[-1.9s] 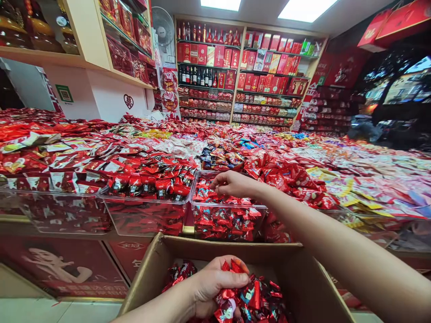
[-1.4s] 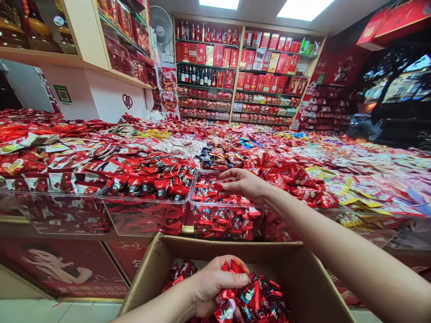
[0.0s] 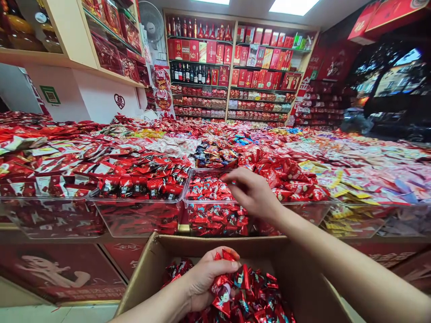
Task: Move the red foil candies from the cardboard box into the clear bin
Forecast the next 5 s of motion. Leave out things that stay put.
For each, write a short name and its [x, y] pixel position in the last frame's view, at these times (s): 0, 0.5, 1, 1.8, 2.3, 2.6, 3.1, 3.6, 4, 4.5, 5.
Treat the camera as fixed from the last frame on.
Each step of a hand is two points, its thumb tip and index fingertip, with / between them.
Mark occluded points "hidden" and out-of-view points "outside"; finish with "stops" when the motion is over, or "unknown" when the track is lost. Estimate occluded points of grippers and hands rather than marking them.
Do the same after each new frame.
handful of red foil candies: [224, 284] [230, 273] [226, 279] [220, 272] [229, 266] [229, 266] [232, 268] [231, 267] [230, 268] [228, 262] [225, 275]
red foil candy: hidden hidden hidden hidden [238, 257] [244, 253] [247, 256] [246, 257] [246, 257] [246, 252] [247, 247]
left hand: [239, 266]/[238, 258] [242, 253]/[240, 251] [240, 250]/[238, 253] [231, 247]/[232, 245] [245, 273]/[245, 248] [249, 267]/[248, 266] [253, 267]/[251, 271] [251, 264]/[250, 270] [251, 266]/[249, 270] [249, 260]/[250, 265] [240, 244]/[239, 245]
right hand: [231, 194]/[221, 191] [250, 252]/[248, 241] [257, 258]/[251, 240] [230, 187]/[233, 188] [244, 254]/[241, 260] [247, 252]/[246, 256] [249, 253]/[248, 260] [249, 255]/[248, 261] [249, 256]/[248, 262] [250, 255]/[249, 260] [257, 252]/[250, 242]

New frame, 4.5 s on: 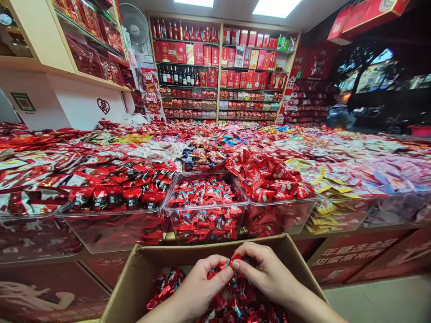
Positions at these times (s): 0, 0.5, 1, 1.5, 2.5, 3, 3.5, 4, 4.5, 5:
handful of red foil candies: [213, 274] [209, 290] [208, 289] [208, 285] [206, 289] [216, 292] [208, 303] [211, 273] [205, 298] [200, 298]
red foil candy: [232, 261] [232, 256] [232, 256] [227, 252] [218, 196] hidden hidden hidden hidden hidden
red foil candy: hidden hidden hidden hidden hidden hidden [227, 276] [229, 268] [230, 260] [224, 260]
left hand: [234, 270]/[237, 274] [224, 254]/[225, 254] [223, 255]/[221, 255] [216, 247]/[221, 256] [218, 251]/[219, 259] [225, 257]/[235, 265] [230, 266]/[237, 257] [235, 273]/[232, 269] [226, 258]/[226, 258] [218, 247]/[225, 254]
right hand: [235, 264]/[235, 269] [241, 261]/[234, 251] [239, 266]/[233, 250] [245, 257]/[234, 251] [218, 196]/[217, 200] [222, 307]/[214, 285] [228, 283]/[232, 280] [234, 260]/[236, 260] [236, 252]/[236, 261] [238, 271]/[231, 266]

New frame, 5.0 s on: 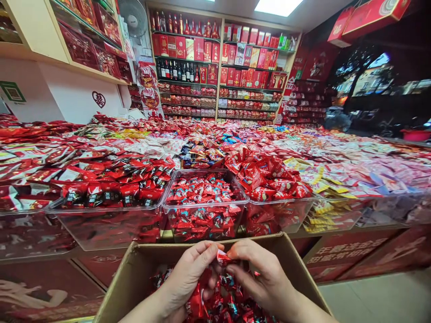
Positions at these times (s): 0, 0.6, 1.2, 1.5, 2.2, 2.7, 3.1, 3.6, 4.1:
handful of red foil candies: [199, 296] [198, 296] [207, 271] [209, 289] [199, 282] [194, 289] [195, 287] [195, 283] [196, 282]
red foil candy: hidden hidden hidden [222, 264] [223, 255] [219, 257] [218, 253] hidden hidden
left hand: [217, 244]/[224, 252] [218, 251]/[222, 254] [216, 240]/[228, 255] [221, 244]/[226, 248] [216, 251]/[215, 255] [210, 247]/[215, 239] [207, 244]/[211, 238] [209, 248]/[211, 254] [211, 248]/[212, 254]
right hand: [237, 269]/[230, 264] [233, 191]/[233, 197] [214, 287]/[208, 277] [227, 257]/[228, 244] [229, 251]/[231, 251] [234, 267]/[224, 267] [237, 260]/[227, 259] [214, 190]/[213, 190] unknown

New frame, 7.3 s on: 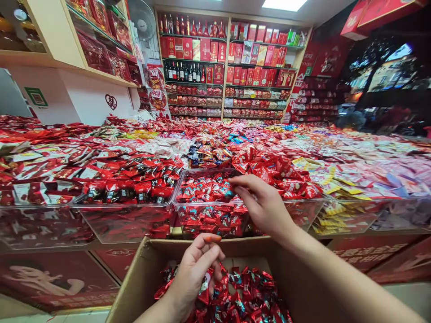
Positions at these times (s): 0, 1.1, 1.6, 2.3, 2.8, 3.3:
left hand: [218, 247]/[221, 243] [227, 257]/[231, 246] [232, 263]/[230, 259] [231, 264]/[229, 258] [223, 249]/[229, 244] [226, 256]/[224, 240]
right hand: [237, 190]/[227, 186] [239, 262]/[233, 260] [239, 259]/[239, 262] [238, 261]/[235, 264] [243, 254]/[237, 252] [242, 262]/[234, 252]

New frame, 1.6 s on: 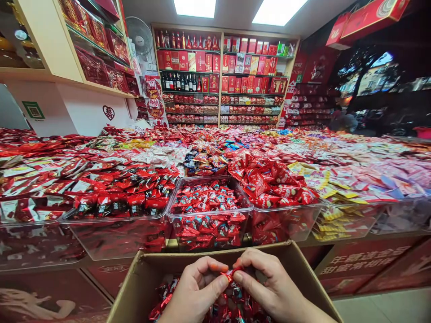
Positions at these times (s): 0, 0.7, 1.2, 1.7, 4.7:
red foil candy: [230, 274] [229, 272] [229, 264] [225, 268] hidden
left hand: [230, 276]/[228, 272] [229, 278]/[227, 271] [220, 261]/[226, 256] [223, 269]/[222, 251] outside
right hand: [237, 272]/[237, 276] [235, 274]/[233, 277] [241, 267]/[235, 265] [240, 275]/[231, 264] outside

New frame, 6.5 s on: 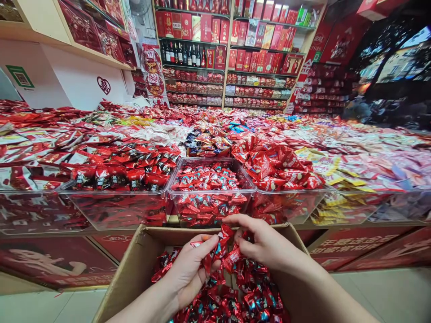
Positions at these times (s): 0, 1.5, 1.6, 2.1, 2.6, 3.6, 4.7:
handful of red foil candies: [213, 256] [198, 252] [199, 253] [201, 255] [201, 256] [217, 274] [202, 267]
red foil candy: hidden hidden hidden hidden hidden [230, 249] [211, 169]
left hand: [219, 241]/[215, 242] [220, 246]/[213, 253] [222, 248]/[216, 255] [224, 249]/[217, 256] [224, 251]/[217, 258] [232, 248]/[231, 250] [213, 239]/[216, 243]
right hand: [243, 241]/[223, 225] [207, 164]/[203, 162] [213, 168]/[207, 160] [213, 167]/[209, 159] [214, 181]/[213, 182] [235, 249]/[240, 246] [221, 167]/[217, 168]

